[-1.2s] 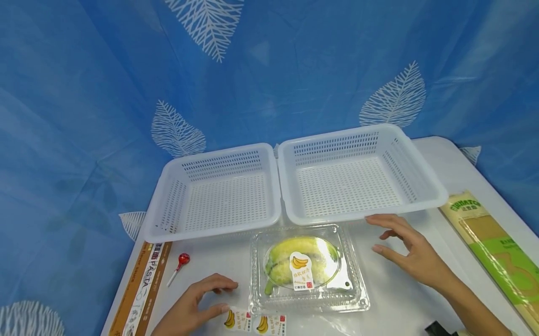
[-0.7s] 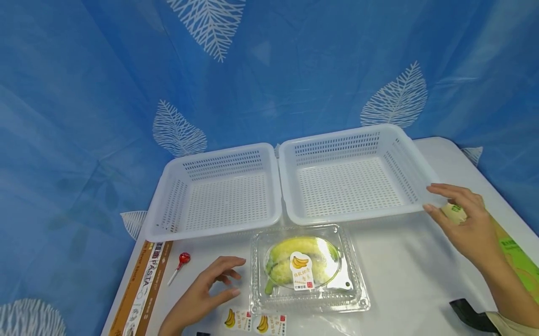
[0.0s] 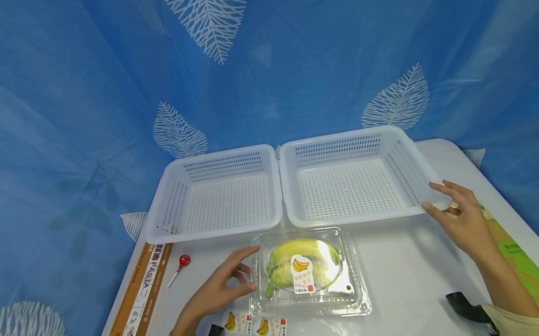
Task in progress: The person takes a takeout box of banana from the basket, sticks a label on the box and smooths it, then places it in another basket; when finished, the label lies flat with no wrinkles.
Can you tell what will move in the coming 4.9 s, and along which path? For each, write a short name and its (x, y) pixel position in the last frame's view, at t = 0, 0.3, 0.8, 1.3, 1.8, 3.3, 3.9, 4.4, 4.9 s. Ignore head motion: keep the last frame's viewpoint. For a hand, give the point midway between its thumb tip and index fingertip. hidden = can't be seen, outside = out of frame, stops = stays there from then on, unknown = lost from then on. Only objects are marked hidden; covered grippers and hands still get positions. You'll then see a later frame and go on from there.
clear plastic box of bananas: (308, 271) (308, 271) (308, 271) (308, 271) (307, 282) (309, 266) (311, 235) (319, 207) (322, 188)
left hand: (258, 267) (260, 269) (261, 269) (265, 273) (263, 285) (255, 265) (259, 236) (268, 212) (274, 191)

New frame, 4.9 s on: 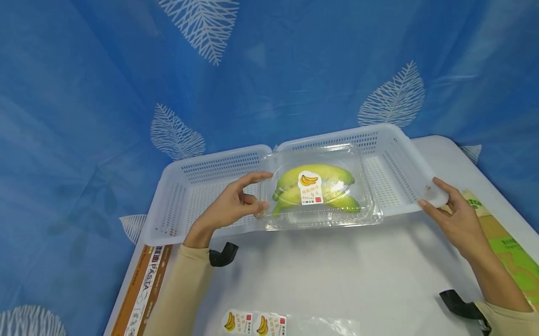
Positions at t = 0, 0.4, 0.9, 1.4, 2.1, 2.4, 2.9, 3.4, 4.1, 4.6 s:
clear plastic box of bananas: (318, 187) (326, 177) (333, 170) (344, 169) (354, 170) (354, 176) stops
left hand: (271, 191) (281, 178) (291, 170) (305, 167) (317, 169) (321, 173) (324, 176) (325, 178) (324, 179) (318, 173)

